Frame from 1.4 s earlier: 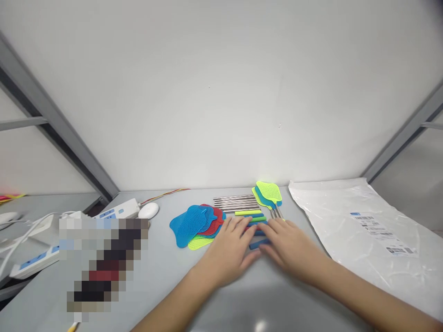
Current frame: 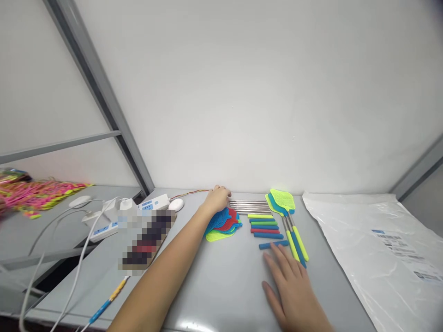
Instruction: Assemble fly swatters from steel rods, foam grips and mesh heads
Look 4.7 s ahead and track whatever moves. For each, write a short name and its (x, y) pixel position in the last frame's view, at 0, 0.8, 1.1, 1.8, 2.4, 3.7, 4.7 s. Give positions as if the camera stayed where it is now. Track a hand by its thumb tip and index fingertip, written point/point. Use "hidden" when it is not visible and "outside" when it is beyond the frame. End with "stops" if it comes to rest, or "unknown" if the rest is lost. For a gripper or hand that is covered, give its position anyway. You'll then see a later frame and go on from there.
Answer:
telescopic steel rod: (246, 201) (241, 194) (230, 190) (224, 234) hidden (235, 224) (252, 227)
blue foam grip: (273, 244) (273, 244) (273, 244) (273, 244) (259, 254) (264, 256) (268, 247)
left hand: (228, 198)/(231, 199) (226, 186)/(226, 189) (218, 176)/(218, 180) (219, 191)/(220, 202) (238, 214)/(244, 238) (223, 202)/(228, 215) (256, 220)/(267, 235)
right hand: (268, 282)/(263, 257) (266, 280)/(263, 259) (268, 281)/(264, 260) (267, 267)/(262, 251) (264, 256)/(257, 253) (261, 257)/(258, 260) (267, 249)/(261, 247)

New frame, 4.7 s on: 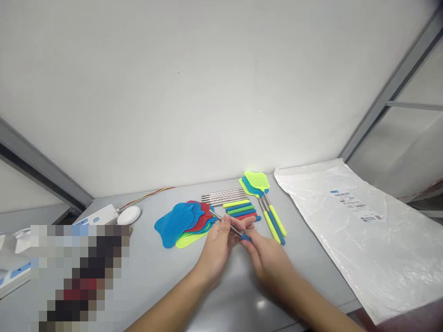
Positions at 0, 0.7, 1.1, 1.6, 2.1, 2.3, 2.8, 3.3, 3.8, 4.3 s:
telescopic steel rod: (227, 224) (194, 208) (204, 213) (215, 199) (270, 238) (264, 238) (243, 253) (238, 262) hidden hidden
blue foam grip: (248, 239) (222, 230) (231, 240) (229, 236) (240, 260) (231, 237) (216, 244) (212, 254) (220, 258) (228, 260)
left hand: (230, 215)/(244, 228) (185, 196)/(197, 202) (197, 200)/(210, 206) (218, 210)/(234, 222) (249, 240)/(255, 256) (231, 223)/(233, 231) (201, 195)/(222, 212) (194, 196)/(227, 216) (202, 201)/(233, 226) (237, 236)/(236, 248)
right hand: (247, 241)/(240, 240) (241, 248)/(239, 252) (241, 254)/(259, 267) (241, 254)/(249, 265) (264, 227)/(265, 241) (261, 239)/(259, 239) (247, 255)/(253, 269) (242, 265)/(250, 279) (243, 266)/(251, 279) (245, 263)/(252, 274)

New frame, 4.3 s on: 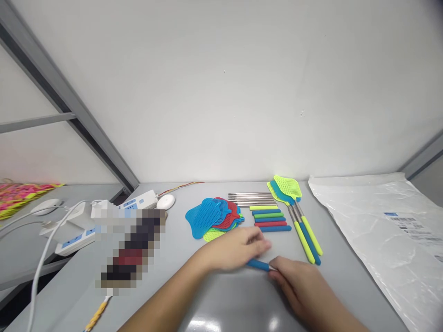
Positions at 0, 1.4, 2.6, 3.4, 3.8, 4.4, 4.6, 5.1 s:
telescopic steel rod: hidden (218, 208) (197, 189) (240, 219) (266, 221) (272, 230) (270, 227) (272, 226)
blue foam grip: (256, 264) (189, 246) (186, 234) (232, 277) (235, 279) (240, 283) (243, 277) (246, 276)
blue mesh swatter head: (204, 217) (204, 217) (212, 208) (264, 216) (304, 200) (289, 199) (288, 201) (291, 202)
left hand: (271, 242)/(265, 253) (223, 202)/(230, 215) (205, 188)/(207, 177) (259, 217)/(258, 220) (266, 223)/(275, 244) (272, 233)/(282, 249) (270, 232)/(279, 245) (272, 231)/(280, 245)
right hand: (274, 271)/(280, 285) (231, 189)/(233, 201) (227, 201)/(231, 207) (288, 219)/(266, 209) (306, 200)/(297, 200) (299, 199)/(303, 219) (295, 201)/(300, 221) (297, 205)/(301, 223)

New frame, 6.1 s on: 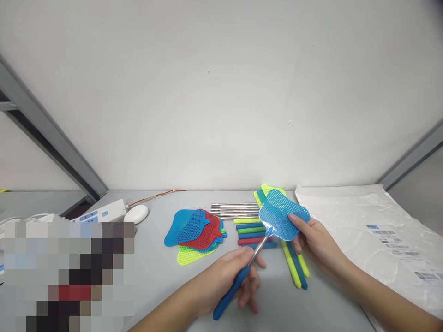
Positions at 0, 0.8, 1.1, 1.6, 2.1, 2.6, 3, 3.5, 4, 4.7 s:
telescopic steel rod: (258, 249) (262, 240) (262, 240) (262, 240) (262, 243) (261, 249) (262, 250) (246, 241) (248, 241) (243, 241)
blue foam grip: (232, 291) (251, 257) (250, 255) (249, 253) (240, 275) (233, 289) (235, 290) (247, 278) (272, 283) (269, 275)
blue mesh swatter head: (283, 214) (289, 208) (289, 207) (290, 206) (287, 208) (289, 215) (288, 216) (248, 187) (218, 194) (211, 205)
left hand: (253, 247)/(265, 266) (252, 249)/(260, 266) (253, 249)/(260, 266) (258, 253)/(257, 266) (253, 249)/(260, 270) (257, 253)/(262, 273) (258, 256)/(257, 276) (247, 248)/(254, 256) (256, 253)/(263, 251) (233, 223)/(244, 229)
right hand: (290, 215)/(297, 239) (296, 209)/(300, 238) (296, 209)/(297, 238) (298, 208)/(298, 237) (297, 210)/(299, 237) (294, 222)/(298, 246) (293, 219)/(300, 247) (301, 230)/(286, 237) (274, 304)/(268, 296) (270, 300)/(278, 290)

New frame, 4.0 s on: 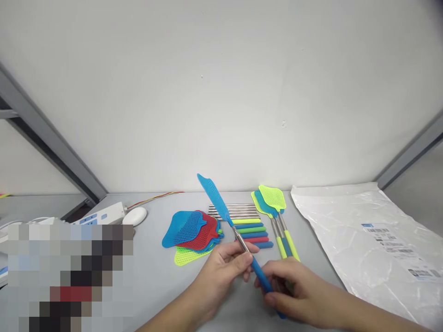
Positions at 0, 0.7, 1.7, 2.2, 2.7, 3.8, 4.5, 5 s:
telescopic steel rod: (242, 242) (237, 242) (216, 230) (211, 221) (203, 215) (244, 246) (224, 236) (222, 228)
blue foam grip: (265, 282) (262, 274) (262, 272) (262, 254) (267, 254) (349, 281) hidden hidden
blue mesh swatter head: (213, 196) (206, 206) (161, 187) (150, 183) (118, 166) (136, 222) (96, 214) (75, 204)
left hand: (249, 253)/(257, 251) (227, 224)/(238, 229) (185, 201)/(196, 204) (202, 209)/(212, 215) (194, 204)/(205, 210) (239, 238)/(257, 253) (234, 233)/(240, 235) (227, 227)/(235, 230)
right hand: (266, 302)/(260, 294) (262, 298)/(271, 289) (264, 284)/(274, 289) (268, 261)/(272, 269) (270, 257)/(276, 269) (276, 258)/(270, 256) (277, 252)/(270, 246) (280, 246)/(274, 241)

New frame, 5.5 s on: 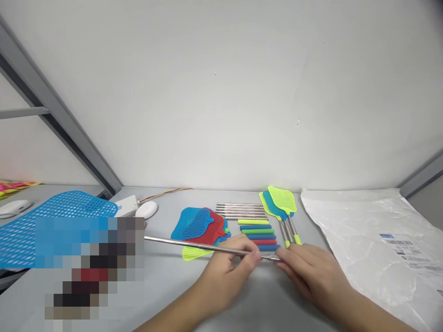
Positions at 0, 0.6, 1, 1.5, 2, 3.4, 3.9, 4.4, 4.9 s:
telescopic steel rod: (218, 249) (211, 231) (226, 251) (231, 227) (222, 239) (205, 218) (191, 225) (185, 226) (174, 209)
blue foam grip: hidden hidden (346, 270) (360, 264) (351, 262) (343, 244) (347, 252) hidden hidden
blue mesh swatter head: (52, 221) (49, 196) (73, 228) (81, 189) (55, 207) (24, 189) (37, 183) hidden hidden
left hand: (257, 250)/(257, 261) (226, 225)/(217, 248) (255, 248)/(253, 275) (228, 218)/(223, 241) (247, 236)/(241, 263) (213, 211)/(208, 232) (231, 219)/(222, 242) (223, 218)/(219, 242) (200, 201)/(198, 227)
right hand: (283, 262)/(277, 256) (288, 250)/(282, 247) (278, 264)/(275, 263) (286, 246)/(286, 246) (277, 254)/(277, 251) (285, 236)/(283, 233) (283, 244)/(281, 243) (285, 243)/(286, 245) (289, 236)/(292, 239)

